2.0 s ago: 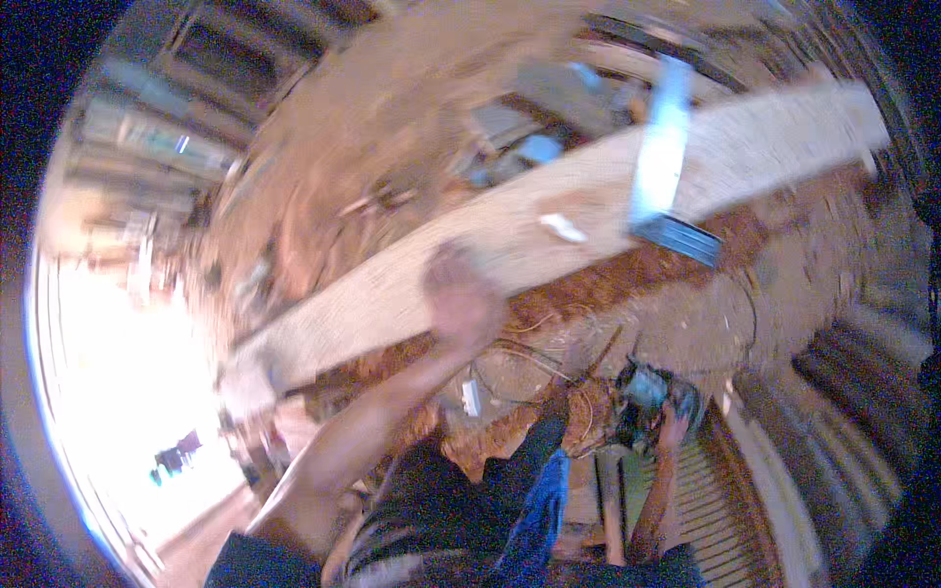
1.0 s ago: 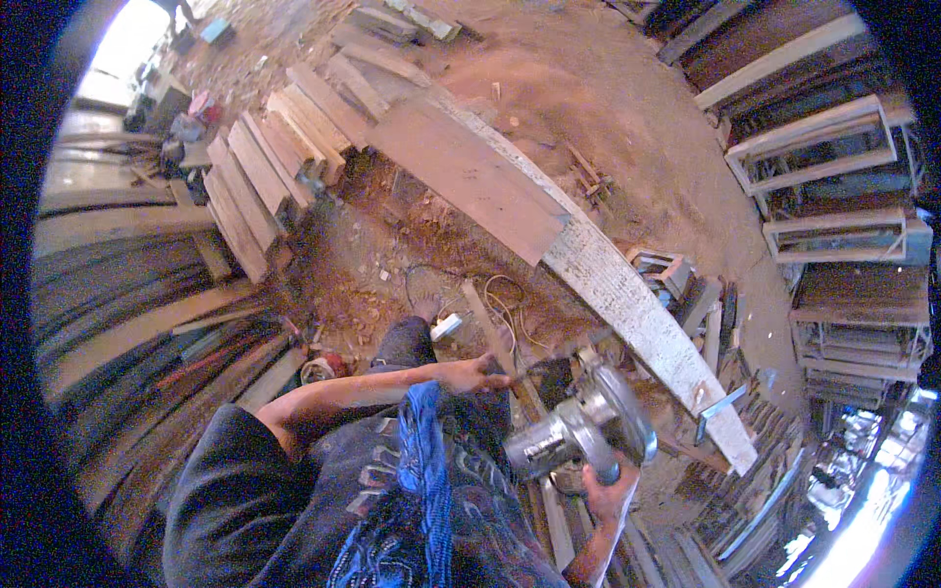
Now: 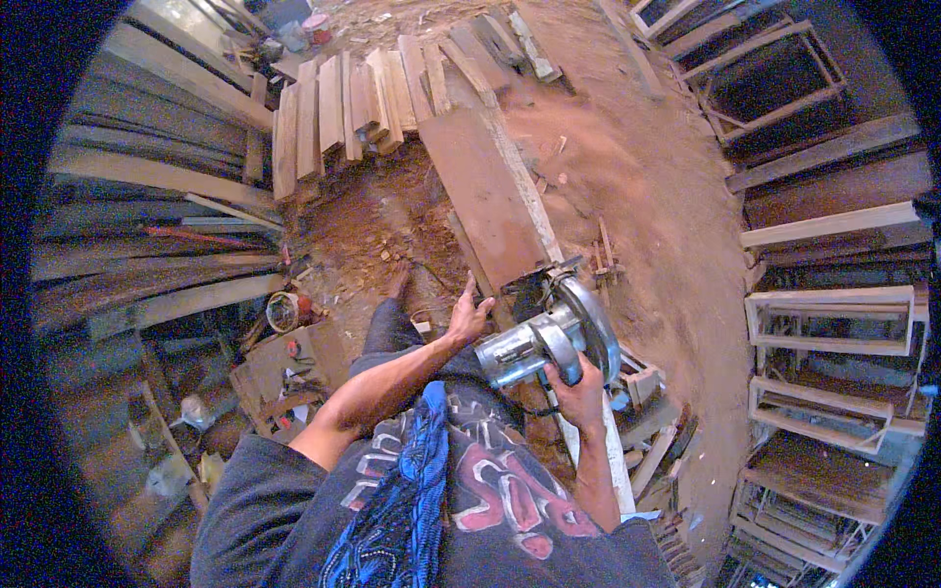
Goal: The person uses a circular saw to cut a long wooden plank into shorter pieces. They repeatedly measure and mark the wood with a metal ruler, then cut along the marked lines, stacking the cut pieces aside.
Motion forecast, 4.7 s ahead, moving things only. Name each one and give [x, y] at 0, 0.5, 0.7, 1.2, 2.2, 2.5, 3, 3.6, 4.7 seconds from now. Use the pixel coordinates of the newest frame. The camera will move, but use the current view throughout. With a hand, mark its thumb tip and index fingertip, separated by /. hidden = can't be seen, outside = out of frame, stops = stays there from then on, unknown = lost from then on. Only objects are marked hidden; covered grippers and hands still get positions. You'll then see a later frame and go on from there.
silver circular saw: [556, 335] [554, 335] [553, 336] [555, 333] [552, 333] [552, 333] [547, 330] [544, 320] [540, 308]
left hand: [493, 298]/[469, 269] [494, 295]/[466, 261] [496, 296]/[466, 262] [492, 290]/[463, 257] [490, 289]/[462, 254] [488, 286]/[460, 253] [489, 285]/[459, 252] [490, 280]/[458, 247] [481, 266]/[451, 231]
right hand: [547, 367]/[555, 357] [549, 366]/[556, 354] [550, 367]/[556, 357] [550, 365]/[556, 354] [546, 365]/[554, 352] [545, 363]/[551, 350] [544, 360]/[551, 346] [545, 358]/[551, 349] [530, 343]/[547, 325]

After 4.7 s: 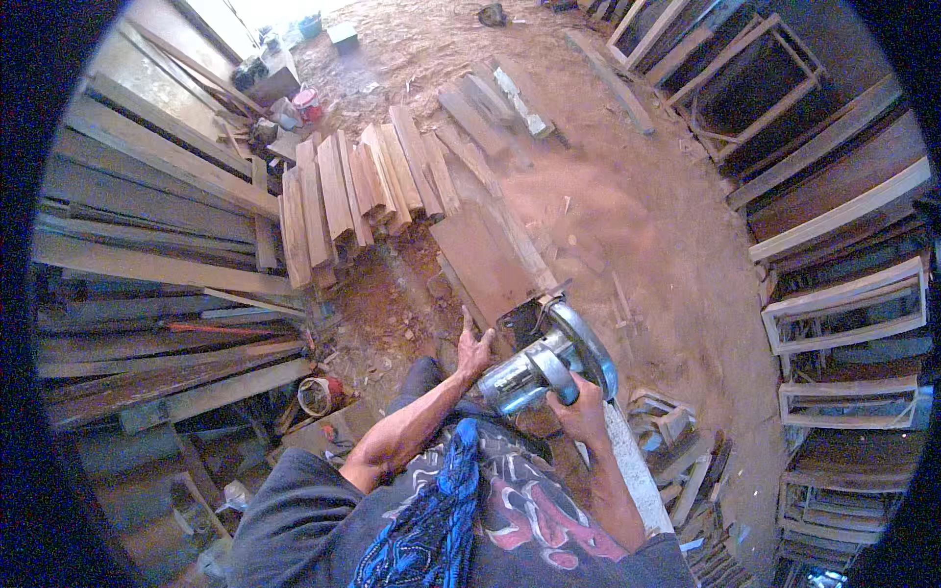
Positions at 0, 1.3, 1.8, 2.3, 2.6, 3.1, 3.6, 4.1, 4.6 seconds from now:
silver circular saw: [551, 360] [549, 353] [547, 351] [547, 350] [546, 352] [560, 364] [564, 378] [571, 390] [571, 390]
right hand: [545, 394]/[560, 375] [541, 387]/[552, 369] [541, 385]/[552, 369] [540, 385]/[550, 366] [546, 390]/[557, 378] [556, 408]/[569, 400] [558, 415]/[574, 409] [575, 421]/[593, 411] [567, 421]/[588, 419]

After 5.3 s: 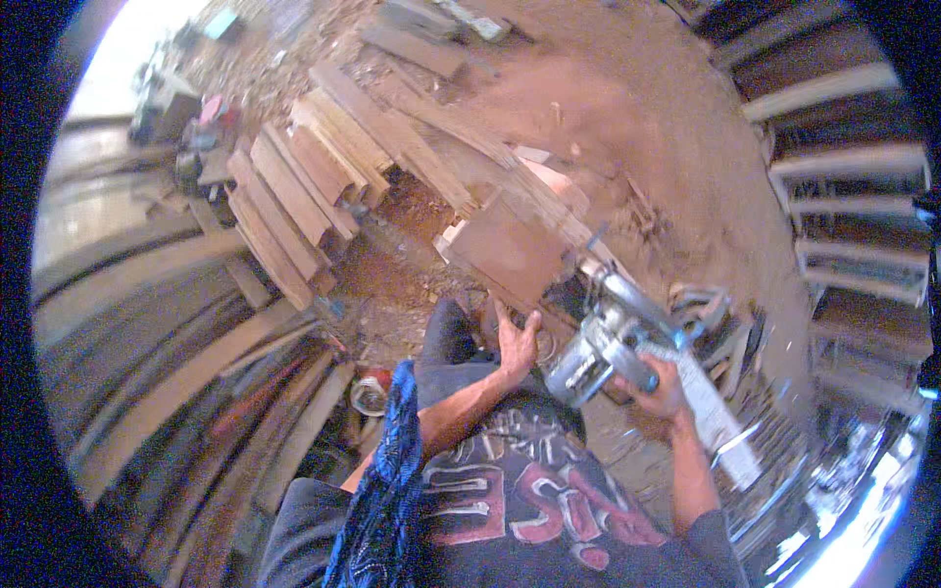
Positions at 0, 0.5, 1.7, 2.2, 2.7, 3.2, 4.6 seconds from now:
silver circular saw: [610, 335] [604, 314] [603, 312] [605, 312] [603, 311] [601, 308] [597, 307]
left hand: [536, 315]/[496, 295] [518, 291]/[515, 291] [511, 285]/[514, 291] [510, 282]/[515, 288] [503, 280]/[506, 280] [495, 274]/[507, 281] [487, 272]/[499, 275]
right hand: [617, 385]/[630, 367] [604, 365]/[613, 345] [598, 357]/[606, 338] [598, 355]/[604, 337] [596, 353]/[600, 333] [593, 353]/[599, 332] [587, 352]/[589, 325]

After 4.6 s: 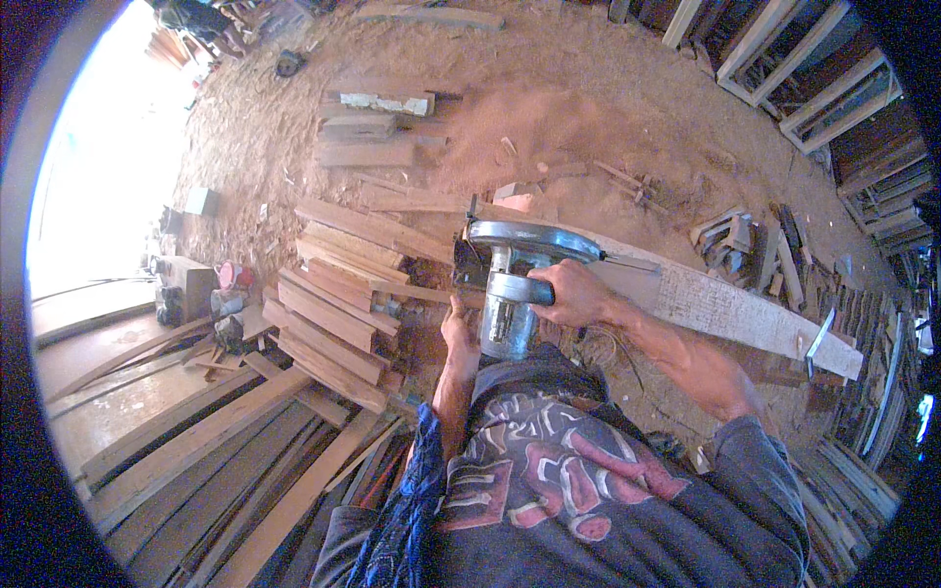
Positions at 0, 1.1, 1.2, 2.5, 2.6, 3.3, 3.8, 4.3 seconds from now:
silver circular saw: [522, 270] [512, 268] [510, 268] [598, 275] [650, 283] [760, 394] [753, 408] [746, 403]
short board, one face painted white: [625, 282] [625, 282] [625, 282] [625, 282] [625, 282] [557, 251] [612, 251] [576, 266]
left hand: [453, 295]/[469, 294] [440, 294]/[468, 294] [440, 294]/[470, 293] [437, 303]/[452, 298] [477, 300]/[487, 302] [518, 242]/[493, 235] [596, 254]/[608, 237] [576, 291]/[601, 236]
right hand: [534, 314]/[528, 290] [520, 311]/[516, 294] [518, 310]/[511, 294] [612, 323]/[617, 290] [660, 331]/[668, 301] [763, 418]/[774, 413] [753, 428]/[769, 425] [749, 425]/[764, 417]

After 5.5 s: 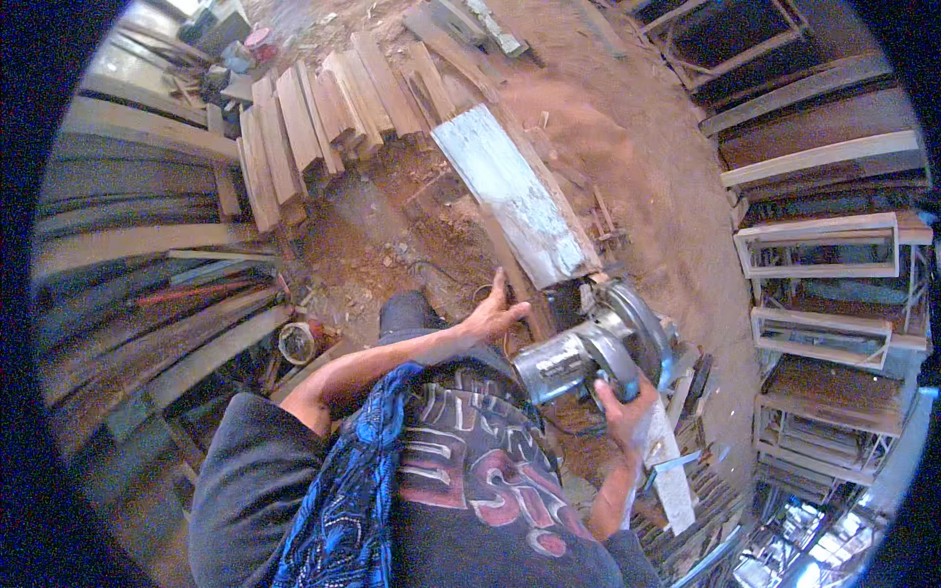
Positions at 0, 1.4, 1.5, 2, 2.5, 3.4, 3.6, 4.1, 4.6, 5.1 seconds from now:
silver circular saw: [595, 347] [587, 308] [588, 308] [583, 307] [580, 302] [578, 294] [578, 292] [575, 286] [570, 286] [561, 278]
left hand: [527, 305]/[498, 268] [517, 277]/[485, 254] [515, 277]/[484, 253] [507, 275]/[481, 250] [502, 269]/[476, 245] [504, 261]/[480, 235] [497, 257]/[474, 233] [496, 250]/[492, 260] [491, 241]/[489, 246] [477, 228]/[476, 240]
right hand: [601, 383]/[613, 370] [589, 335]/[595, 326] [590, 335]/[596, 327] [583, 337]/[592, 324] [583, 330]/[589, 319] [579, 324]/[585, 311] [575, 319]/[583, 306] [568, 321]/[583, 302] [565, 315]/[578, 300] [550, 306]/[563, 283]

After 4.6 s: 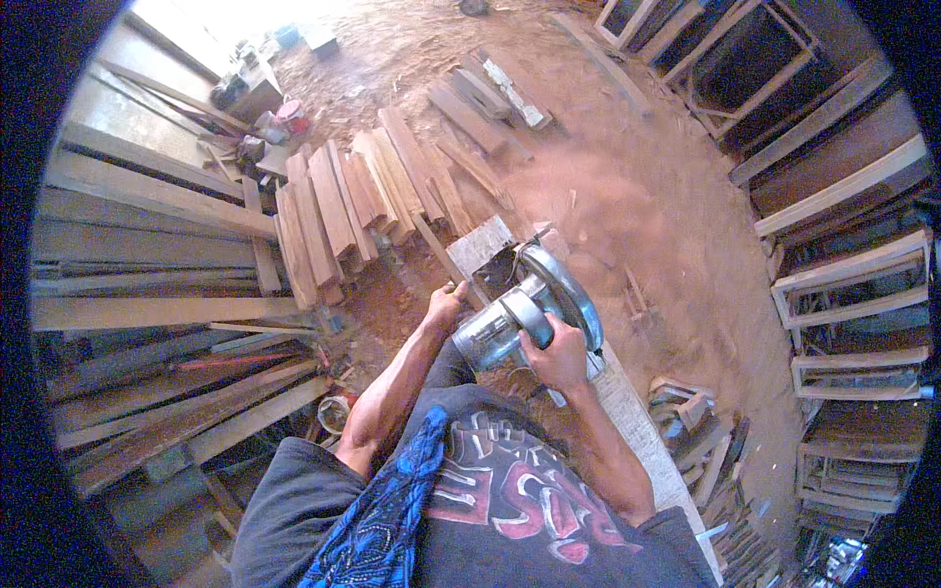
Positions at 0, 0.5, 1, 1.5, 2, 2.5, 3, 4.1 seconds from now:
silver circular saw: [523, 304] [512, 296] [494, 276] [508, 279] [629, 493] [492, 558] [424, 559] [545, 573]
left hand: [467, 280]/[469, 288] [456, 269]/[460, 285] [439, 260]/[452, 269] [437, 227]/[445, 235] [556, 338]/[572, 317] [567, 316]/[580, 302] [640, 322]/[654, 307] [675, 494]/[683, 481]
right hand: [518, 334]/[537, 320] [504, 326]/[521, 306] [482, 305]/[488, 290] [505, 330]/[521, 299] [608, 518]/[620, 524] [500, 575]/[507, 582] [430, 569]/[433, 576] [562, 569]/[555, 567]

